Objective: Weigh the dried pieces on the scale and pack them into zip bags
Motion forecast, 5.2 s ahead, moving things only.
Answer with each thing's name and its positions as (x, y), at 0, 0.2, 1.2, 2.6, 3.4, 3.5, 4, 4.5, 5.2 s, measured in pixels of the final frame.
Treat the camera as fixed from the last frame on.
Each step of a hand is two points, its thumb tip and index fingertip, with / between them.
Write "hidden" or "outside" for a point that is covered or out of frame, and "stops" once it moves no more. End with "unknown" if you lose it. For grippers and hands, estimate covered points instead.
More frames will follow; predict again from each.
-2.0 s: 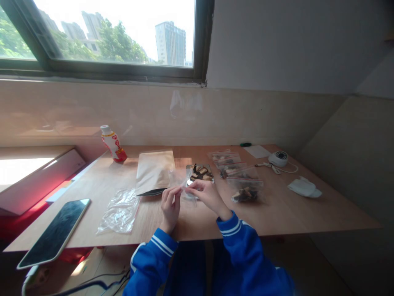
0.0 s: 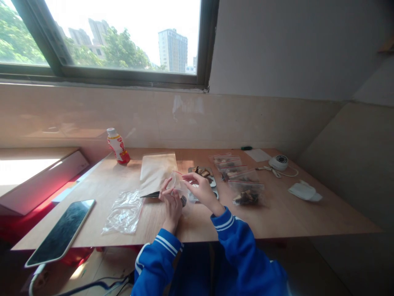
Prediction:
dark dried slice: hidden hidden hidden (195, 174) (187, 169) (181, 179) hidden hidden hidden
small dried slice: hidden hidden hidden hidden hidden hidden hidden (204, 173) (180, 175)
right hand: (187, 181)/(183, 178) (204, 173)/(199, 172) (199, 171)/(193, 173) (194, 176)/(192, 169) (190, 171)/(185, 164) (184, 178)/(175, 172) (192, 170)/(186, 164) (205, 175)/(203, 171) (188, 177)/(182, 176)

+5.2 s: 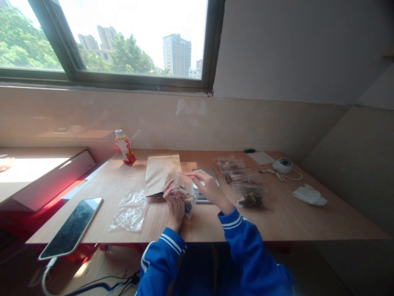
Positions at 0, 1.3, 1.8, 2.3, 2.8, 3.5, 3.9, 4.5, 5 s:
clear zip bag with red seal: (185, 197) (212, 209) (207, 203) (208, 204) (207, 205) stops
left hand: (176, 191)/(173, 190) (191, 196)/(193, 193) (191, 192)/(192, 191) (190, 193)/(192, 193) (191, 194)/(192, 194) (195, 196)/(195, 194) (194, 196)/(194, 194) (196, 196)/(196, 193) (198, 198)/(199, 196)
right hand: (193, 177)/(187, 176) (236, 194)/(231, 195) (226, 190)/(222, 191) (226, 192)/(221, 193) (226, 192)/(221, 194) (225, 193)/(219, 193) (222, 194)/(219, 192) (224, 194)/(221, 194) (222, 196)/(217, 195)

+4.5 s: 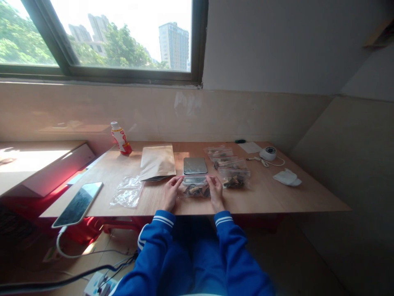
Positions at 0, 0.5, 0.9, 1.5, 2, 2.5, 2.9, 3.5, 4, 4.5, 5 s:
clear zip bag with red seal: (195, 187) (195, 188) (195, 189) (196, 189) (195, 190) (195, 190) (194, 190) (192, 189) (190, 188) (191, 186) (210, 177)
left hand: (183, 178)/(185, 177) (186, 180)/(187, 179) (186, 179)/(187, 178) (186, 179)/(186, 179) (188, 182)/(188, 181) (189, 181)/(189, 181) (191, 183)/(191, 181) (190, 181)/(190, 182) (188, 181)/(189, 182) (173, 174)/(185, 181) (172, 175)/(184, 176)
right hand: (208, 177)/(207, 178) (206, 178)/(203, 178) (203, 178)/(202, 178) (204, 178)/(203, 178) (201, 180)/(200, 179) (201, 180)/(200, 180) (198, 181)/(195, 176) (193, 181)/(192, 181) (190, 180)/(189, 180) (204, 173)/(197, 178) (231, 166)/(220, 171)

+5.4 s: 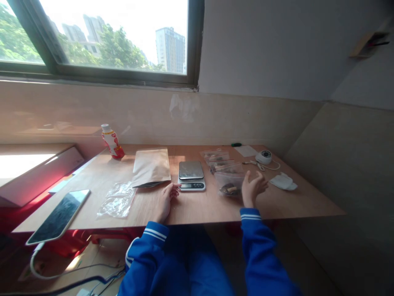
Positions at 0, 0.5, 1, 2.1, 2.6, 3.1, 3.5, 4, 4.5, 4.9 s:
clear zip bag with red seal: (230, 185) (228, 189) (232, 187) (225, 177) stops
kraft paper pouch: (151, 167) (151, 167) (151, 167) (152, 168) (154, 174) (154, 170) (156, 167) (157, 166) (164, 163) (163, 163)
left hand: (173, 184)/(180, 186) (175, 184)/(181, 187) (174, 184)/(181, 187) (146, 172)/(147, 166) (153, 190)/(156, 180) (154, 182)/(157, 176) (155, 173)/(157, 169) (157, 169)/(159, 166) (162, 158)/(162, 157) (161, 160)/(161, 159)
right hand: (248, 171)/(254, 172) (237, 172)/(237, 176) (221, 187)/(224, 182) (155, 193)/(151, 192) unknown

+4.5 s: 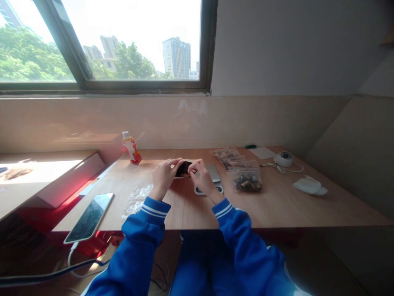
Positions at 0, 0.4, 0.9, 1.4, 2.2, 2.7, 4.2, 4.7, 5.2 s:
kraft paper pouch: (182, 167) (182, 167) (183, 167) (182, 167) (177, 171) (176, 170) (174, 170) (171, 178) (171, 175)
dried brown slice: (190, 170) (190, 170) (202, 170) (210, 170) (211, 173) stops
left hand: (182, 161)/(181, 161) (180, 164)/(180, 163) (180, 165)/(180, 164) (178, 166)/(178, 165) (178, 171)/(178, 170) (177, 172)/(177, 171) (173, 173)/(173, 172) (174, 190)/(176, 183) (171, 183)/(172, 178)
right hand: (191, 172)/(189, 174) (191, 172)/(189, 167) (194, 169)/(192, 166) (209, 169)/(208, 168) (175, 179)/(172, 179) (173, 182)/(169, 186) (182, 186)/(174, 189) unknown

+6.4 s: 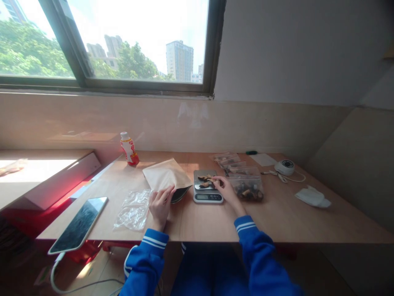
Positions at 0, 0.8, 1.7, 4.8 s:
right hand: (215, 182)/(213, 180) (212, 173)/(210, 171) (215, 174)/(213, 171) unknown

